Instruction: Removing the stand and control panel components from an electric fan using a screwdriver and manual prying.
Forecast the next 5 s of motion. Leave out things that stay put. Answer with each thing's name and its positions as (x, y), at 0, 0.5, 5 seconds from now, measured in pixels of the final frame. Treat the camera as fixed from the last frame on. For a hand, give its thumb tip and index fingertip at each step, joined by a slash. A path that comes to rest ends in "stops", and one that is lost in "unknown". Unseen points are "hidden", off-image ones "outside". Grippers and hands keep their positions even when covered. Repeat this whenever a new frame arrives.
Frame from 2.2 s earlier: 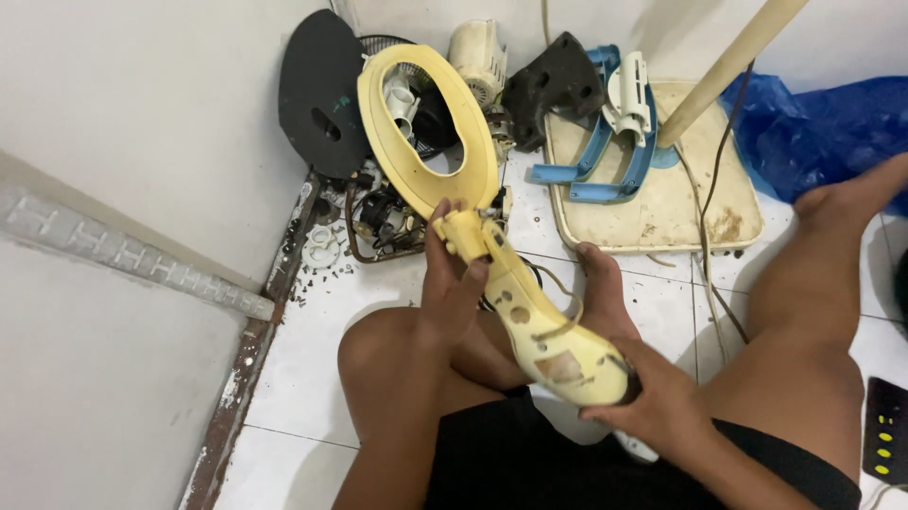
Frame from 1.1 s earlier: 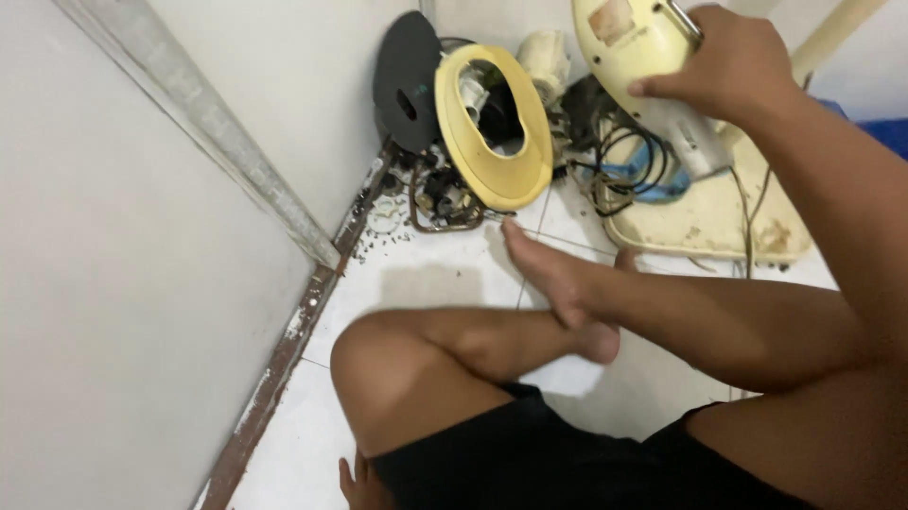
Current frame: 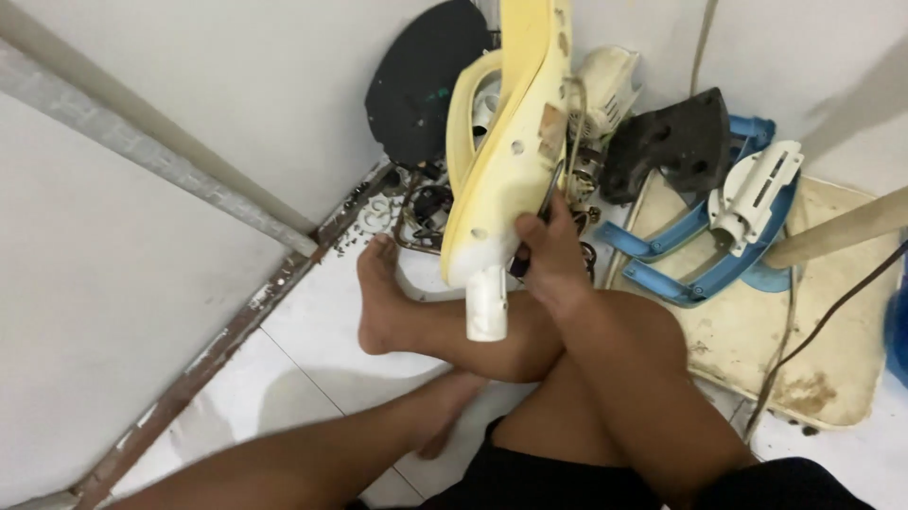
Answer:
yellow fan stand with green control panel: (518, 149) (523, 139) (423, 196)
left hand: (425, 443)/(437, 410) (303, 385)/(303, 334) (335, 379)/(338, 353)
right hand: (517, 219)/(519, 195) (536, 231)/(526, 194) (451, 267)/(422, 235)

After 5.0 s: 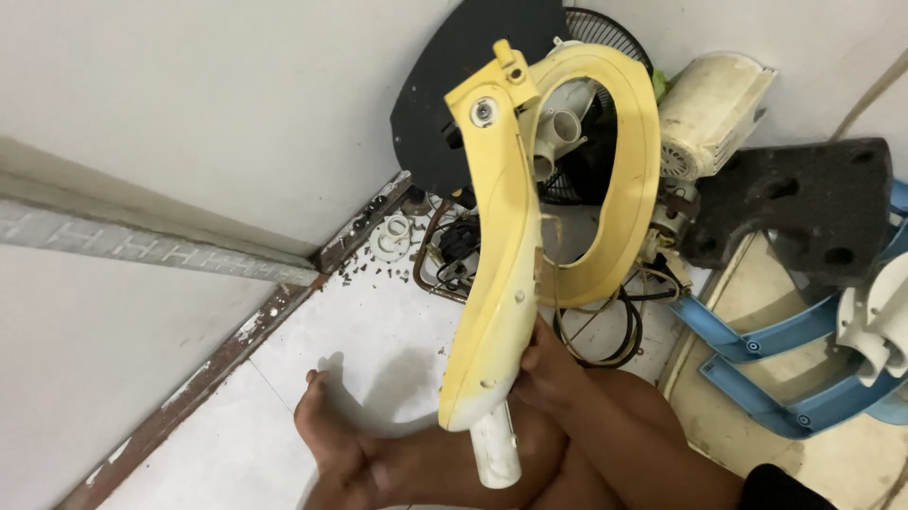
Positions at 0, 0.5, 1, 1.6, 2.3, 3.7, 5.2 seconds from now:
yellow fan stand with green control panel: (502, 262) (474, 262) (453, 234) (525, 253) (603, 167) (736, 194) (732, 205)
black-handled screwdriver: hidden hidden (480, 339) (474, 362) (468, 387) stops
yellow oval ring fan base: (585, 176) (585, 176) (585, 176) (585, 176) (585, 176) (554, 171) (658, 181)
left hand: (374, 452)/(376, 410) (504, 363)/(478, 280) (467, 348)/(433, 281) (511, 385)/(473, 306) (577, 263)/(558, 202) (529, 264)/(509, 245) (551, 186)/(557, 125)
right hand: (527, 360)/(491, 300) (493, 395)/(465, 324) (475, 373)/(463, 336) (435, 421)/(441, 420) (551, 333)/(580, 227) (715, 297)/(712, 232) (708, 301)/(701, 239)

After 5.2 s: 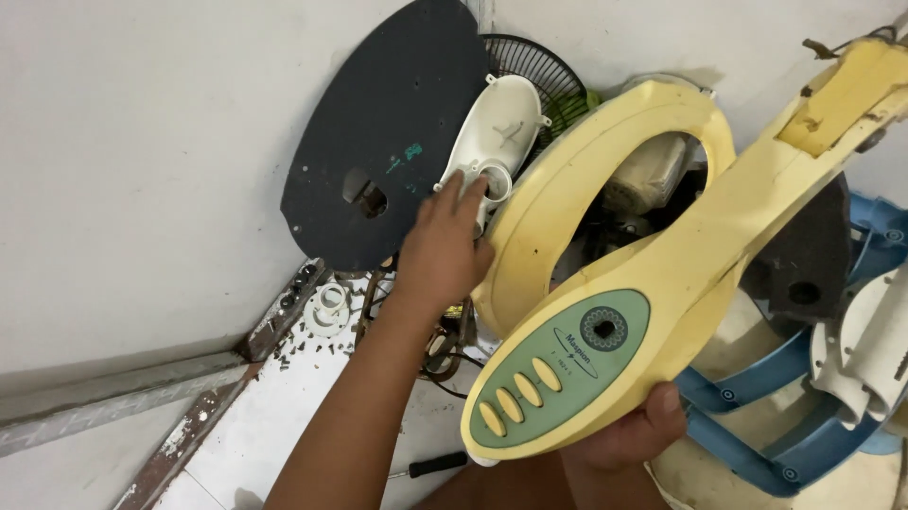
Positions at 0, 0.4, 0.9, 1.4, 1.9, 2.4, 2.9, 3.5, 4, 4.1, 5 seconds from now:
yellow fan stand with green control panel: (681, 276) (665, 271) (620, 283) (578, 279) (550, 304) (527, 315) (505, 318) (515, 295) (513, 353) (506, 361) (477, 329)
white oval plastic stand socket: (495, 142) (493, 142) (407, 127) outside outside (333, 475) (303, 508) (319, 494) (264, 471) (241, 485) (452, 492)
left hand: (481, 249)/(478, 179) (478, 206)/(455, 217) (395, 241)/(326, 210) outside outside (295, 495)/(252, 478) outside/(227, 479) (286, 499)/(247, 440) (321, 462)/(232, 408) (321, 460)/(229, 408) outside/(356, 392)
right hand: (661, 407)/(651, 310) (660, 391)/(633, 319) (627, 377)/(587, 318) (547, 350)/(560, 279) (558, 354)/(529, 292) (526, 381)/(498, 303) (520, 367)/(488, 308) (530, 346)/(498, 299) (509, 388)/(485, 306) (547, 406)/(479, 294) (501, 352)/(485, 326)

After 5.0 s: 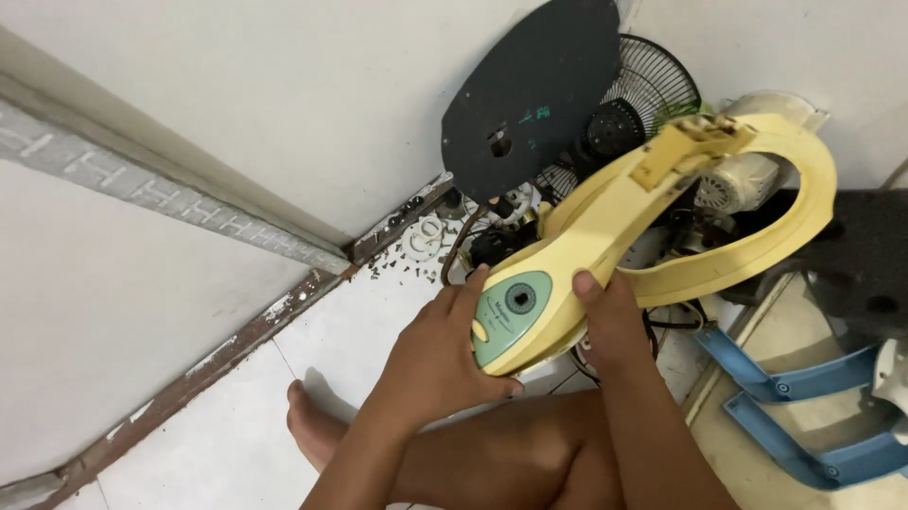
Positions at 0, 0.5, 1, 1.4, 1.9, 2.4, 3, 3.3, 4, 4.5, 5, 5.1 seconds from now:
yellow fan stand with green control panel: (582, 248) (511, 228) (560, 242) (604, 270) (604, 275) (559, 241) (518, 163) (504, 169) (459, 200) (472, 192) stops
white oval plastic stand socket: (546, 354) (548, 342) (581, 365) (610, 371) (613, 373) (542, 358) (497, 304) (492, 299) (486, 321) (489, 318) stops
left hand: (510, 396)/(477, 269) (521, 386)/(497, 286) (562, 405)/(514, 296) (577, 409)/(530, 307) (568, 415)/(526, 311) (508, 407)/(506, 308) (430, 345)/(491, 298) (397, 268)/(449, 227) (440, 233)/(445, 220) (445, 249)/(435, 203) (460, 254)/(434, 208) (456, 249)/(432, 206)
right hand: (592, 277)/(573, 264) (575, 317)/(556, 243) (586, 293)/(593, 261) (604, 243)/(653, 176) (575, 245)/(603, 202) (644, 174)/(637, 159) (542, 273)/(552, 219) (518, 271)/(538, 196) (485, 302)/(499, 221) (511, 273)/(518, 209) (512, 265)/(513, 205) (512, 264)/(512, 206)

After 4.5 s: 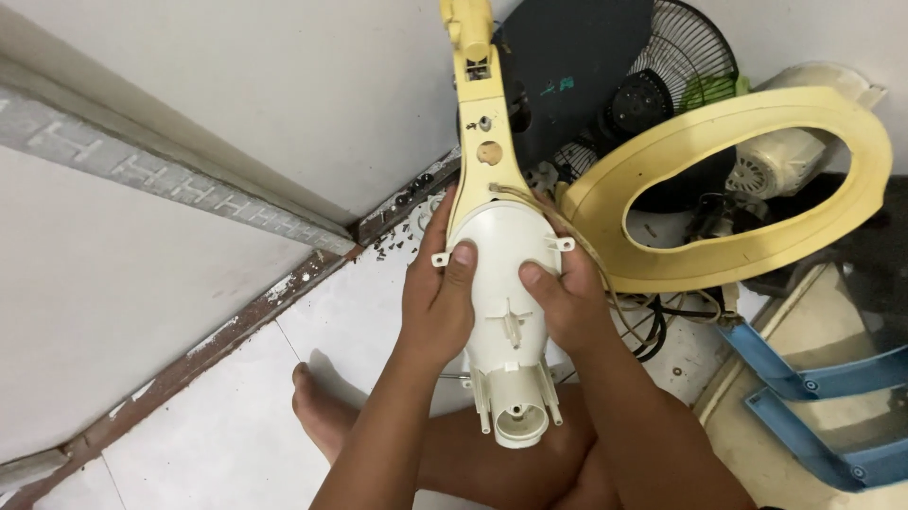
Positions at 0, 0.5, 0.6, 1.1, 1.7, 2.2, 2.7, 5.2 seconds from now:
yellow fan stand with green control panel: (491, 177) (490, 176) (488, 175) (506, 150) (493, 164) (494, 169) (493, 171) (646, 228)
white oval plastic stand socket: (505, 312) (506, 311) (503, 308) (512, 287) (519, 310) (522, 320) (497, 311) (548, 271)
left hand: (462, 239)/(451, 187) (477, 244)/(450, 193) (473, 239)/(448, 191) (442, 287)/(465, 279) (460, 354)/(515, 317) (463, 362)/(515, 312) (419, 276)/(479, 270) unknown
right hand: (530, 265)/(539, 196) (532, 256)/(534, 192) (532, 256)/(533, 193) (549, 229)/(548, 178) (565, 243)/(544, 189) (576, 255)/(548, 191) (541, 262)/(541, 194) (581, 243)/(594, 198)

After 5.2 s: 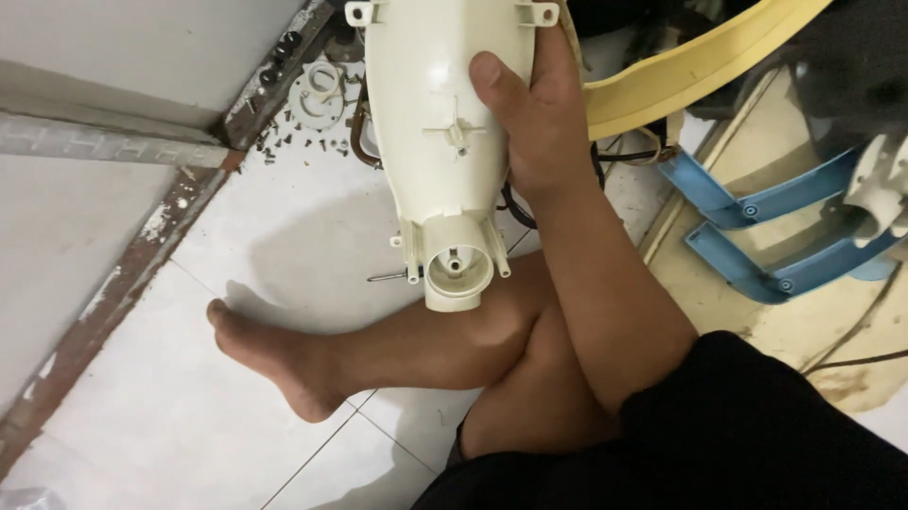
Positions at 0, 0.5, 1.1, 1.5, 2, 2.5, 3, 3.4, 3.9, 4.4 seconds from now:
yellow fan stand with green control panel: (567, 28) (572, 24) outside outside outside outside outside outside outside outside
white oval plastic stand socket: (447, 120) (448, 120) (493, 114) (457, 139) (414, 173) (382, 192) (383, 187) (414, 175) (465, 111) (503, 71)
right hand: (482, 68)/outside (486, 67)/outside (540, 51)/outside (513, 58)/outside (477, 101)/(454, 85) (456, 98)/(413, 10) (461, 133)/(416, 44) (496, 87)/(426, 57) (530, 45)/outside (575, 4)/outside

